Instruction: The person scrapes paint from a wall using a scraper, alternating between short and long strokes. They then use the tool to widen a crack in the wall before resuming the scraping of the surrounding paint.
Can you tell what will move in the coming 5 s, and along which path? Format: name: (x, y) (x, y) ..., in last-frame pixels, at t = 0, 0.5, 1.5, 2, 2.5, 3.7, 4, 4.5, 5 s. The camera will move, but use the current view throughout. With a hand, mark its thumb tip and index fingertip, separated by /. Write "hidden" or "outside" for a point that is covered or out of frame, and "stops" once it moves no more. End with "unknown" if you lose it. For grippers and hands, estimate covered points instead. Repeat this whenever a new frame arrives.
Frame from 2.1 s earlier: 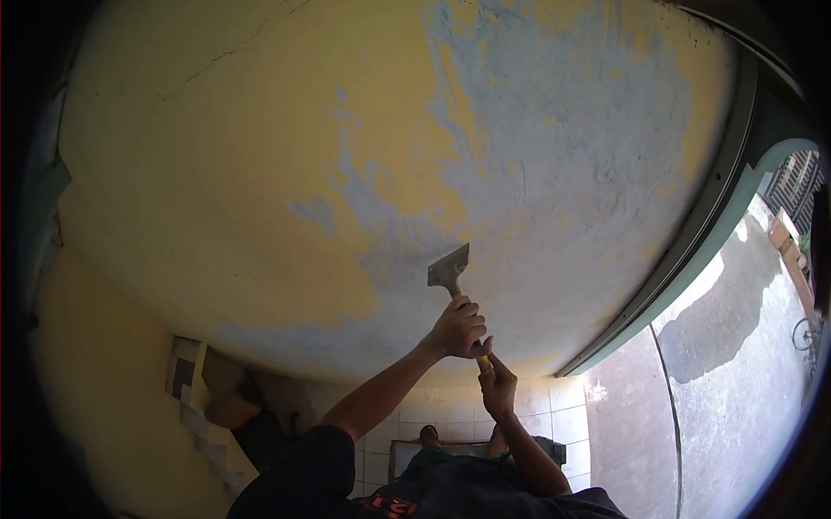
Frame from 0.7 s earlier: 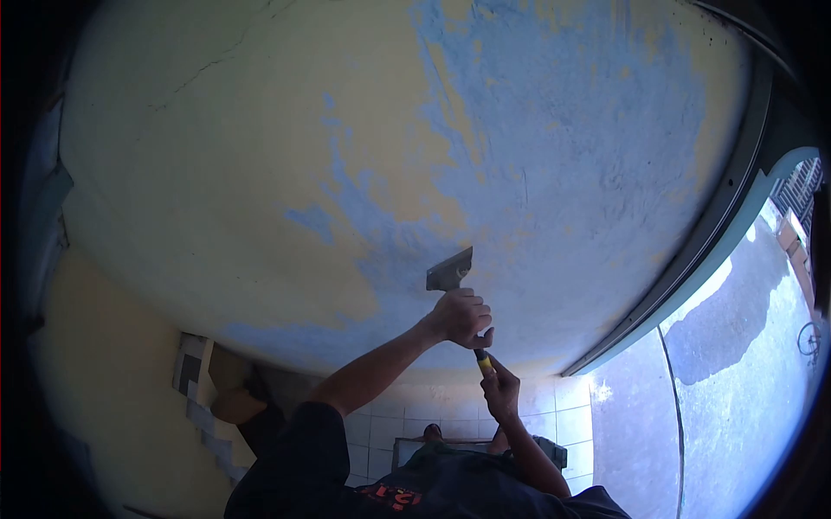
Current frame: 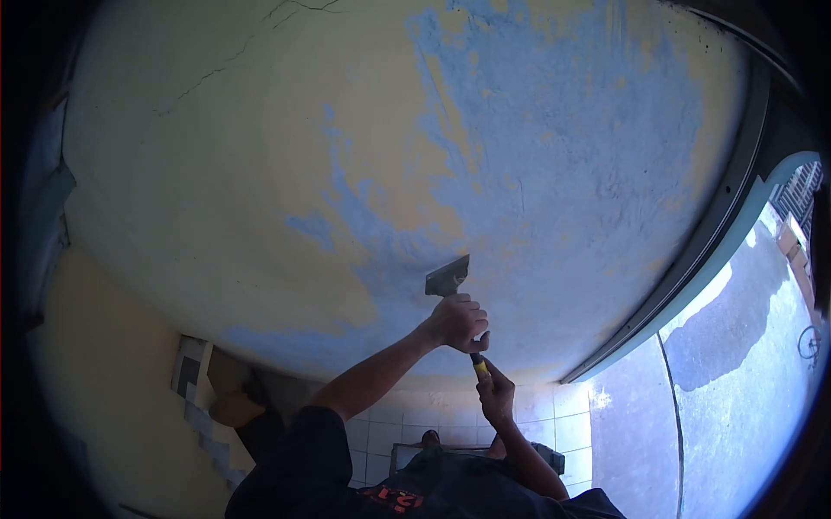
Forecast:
metal paint scraper with black and yellow handle: (460, 313) (459, 312) (459, 311) (456, 307) (459, 309) (465, 334) stops
left hand: (485, 333)/(471, 330) (484, 331)/(470, 328) (484, 328)/(471, 326) (482, 327)/(469, 326) (482, 329)/(469, 327) (485, 347)/(476, 349) stops

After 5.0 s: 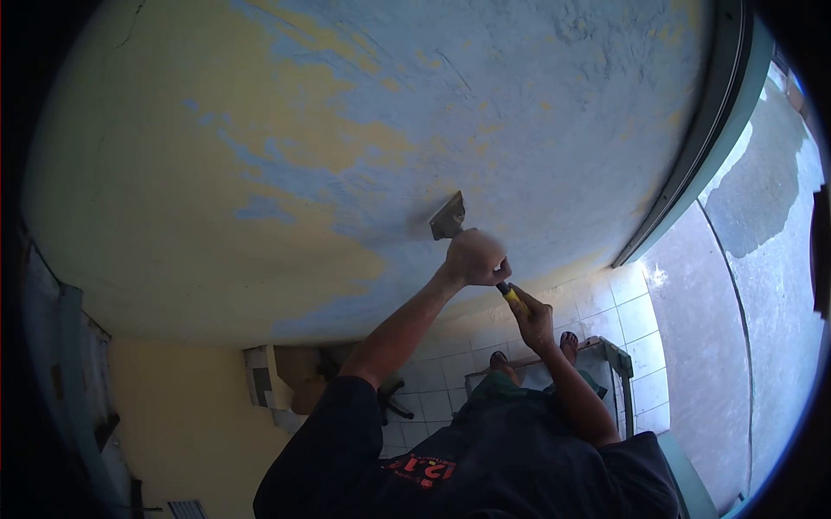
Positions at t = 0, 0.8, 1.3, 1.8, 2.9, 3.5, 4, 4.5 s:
metal paint scraper with black and yellow handle: (475, 252) (427, 258) (439, 247) (439, 239) (426, 230) (411, 231) (444, 251) (436, 247)
left hand: (501, 258)/(491, 263) (463, 276)/(446, 280) (469, 275)/(449, 270) (465, 264)/(450, 260) (453, 259)/(435, 255) (437, 262)/(418, 260) (467, 278)/(450, 275) (460, 274)/(442, 271)
right hand: (511, 301)/(513, 285) (486, 326)/(486, 297) (487, 325)/(485, 295) (488, 315)/(487, 288) (473, 311)/(473, 287) (466, 316)/(467, 285) (485, 323)/(486, 300) (475, 322)/(476, 298)

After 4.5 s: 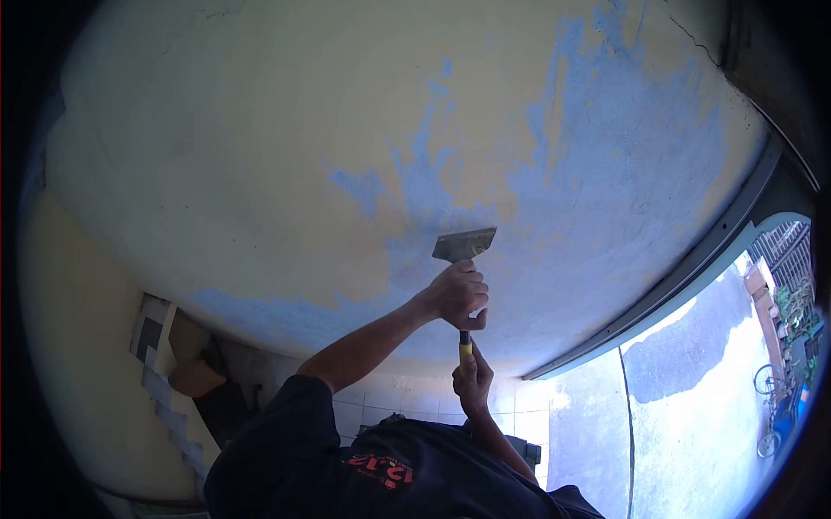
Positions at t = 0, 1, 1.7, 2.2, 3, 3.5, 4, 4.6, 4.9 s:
metal paint scraper with black and yellow handle: (465, 285) (467, 280) (468, 285) (473, 294) (483, 281) (480, 248) (482, 280) (489, 301) (482, 269)
left hand: (481, 311)/(468, 304) (484, 309)/(470, 302) (484, 317)/(471, 309) (493, 320)/(479, 313) (505, 312)/(491, 305) (503, 281)/(488, 276) (504, 306)/(489, 299) (508, 324)/(495, 321) (506, 294)/(493, 293)
right hand: (472, 353)/(467, 339) (472, 354)/(467, 337) (471, 360)/(465, 344) (480, 368)/(476, 348) (495, 361)/(491, 339) (498, 333)/(489, 312) (494, 349)/(488, 331) (497, 367)/(494, 351) (500, 340)/(493, 321)

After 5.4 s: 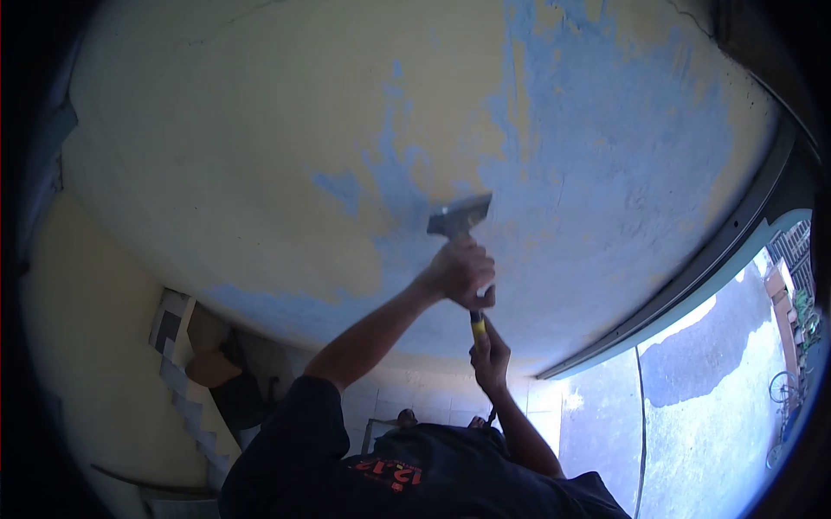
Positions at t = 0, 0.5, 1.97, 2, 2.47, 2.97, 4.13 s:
metal paint scraper with black and yellow handle: (467, 262) (461, 253) (458, 273) (458, 273) (447, 238) (450, 249) (529, 350)
left hand: (488, 289)/(474, 284) (481, 280)/(466, 274) (476, 299)/(459, 292) (475, 298)/(458, 292) (468, 269)/(449, 262) (470, 283)/(452, 275) (352, 412)/(349, 409)
right hand: (483, 336)/(481, 317) (478, 334)/(476, 314) (467, 345)/(466, 330) (465, 345)/(464, 329) (461, 324)/(461, 304) (459, 331)/(460, 312) (496, 398)/(497, 395)

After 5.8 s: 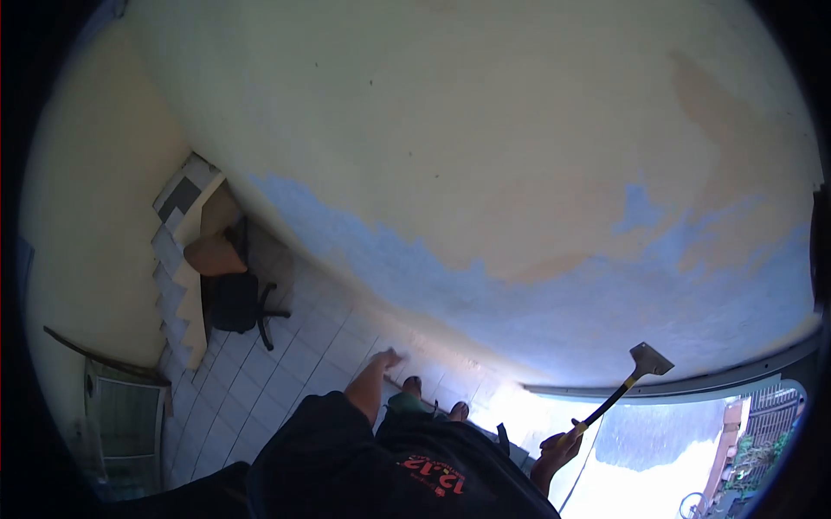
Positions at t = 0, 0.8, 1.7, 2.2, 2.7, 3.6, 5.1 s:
metal paint scraper with black and yellow handle: (622, 389) (611, 345) (618, 337) (618, 336) (638, 319) (617, 327) (605, 311)
left hand: (401, 347)/(395, 348) (538, 377)/(548, 358) (619, 365)/(613, 361) (620, 359)/(615, 357) (636, 347)/(632, 345) (619, 352)/(614, 348) (606, 335)/(601, 333)
right hand: (578, 428)/(571, 422) (594, 410)/(591, 392) (595, 398)/(597, 377) (599, 393)/(599, 372) (617, 383)/(615, 360) (600, 385)/(597, 366) (583, 370)/(582, 350)

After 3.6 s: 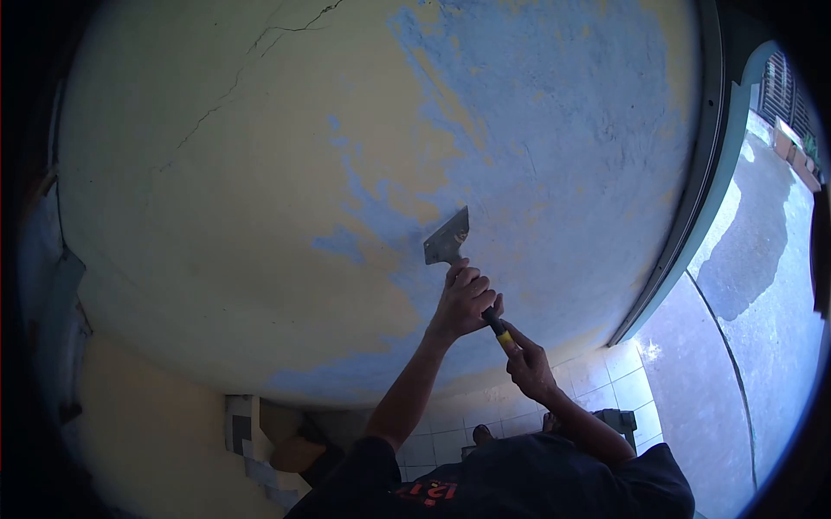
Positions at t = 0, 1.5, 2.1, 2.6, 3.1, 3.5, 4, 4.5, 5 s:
metal paint scraper with black and yellow handle: (469, 283) (435, 287) (424, 303) (425, 290) (356, 243) (431, 290) (409, 272) (429, 289) (388, 246)
left hand: (497, 298)/(484, 302) (458, 302)/(445, 307) (448, 320)/(434, 323) (447, 312)/(433, 312) (398, 258)/(382, 266) (456, 311)/(442, 311) (439, 283)/(424, 289) (456, 311)/(440, 312) (429, 262)/(413, 274)
right hand: (507, 342)/(504, 323) (466, 346)/(465, 328) (455, 366)/(452, 346) (452, 353)/(450, 334) (413, 315)/(413, 288) (464, 352)/(461, 333) (449, 329)/(448, 307) (463, 355)/(459, 335) (446, 317)/(444, 292)

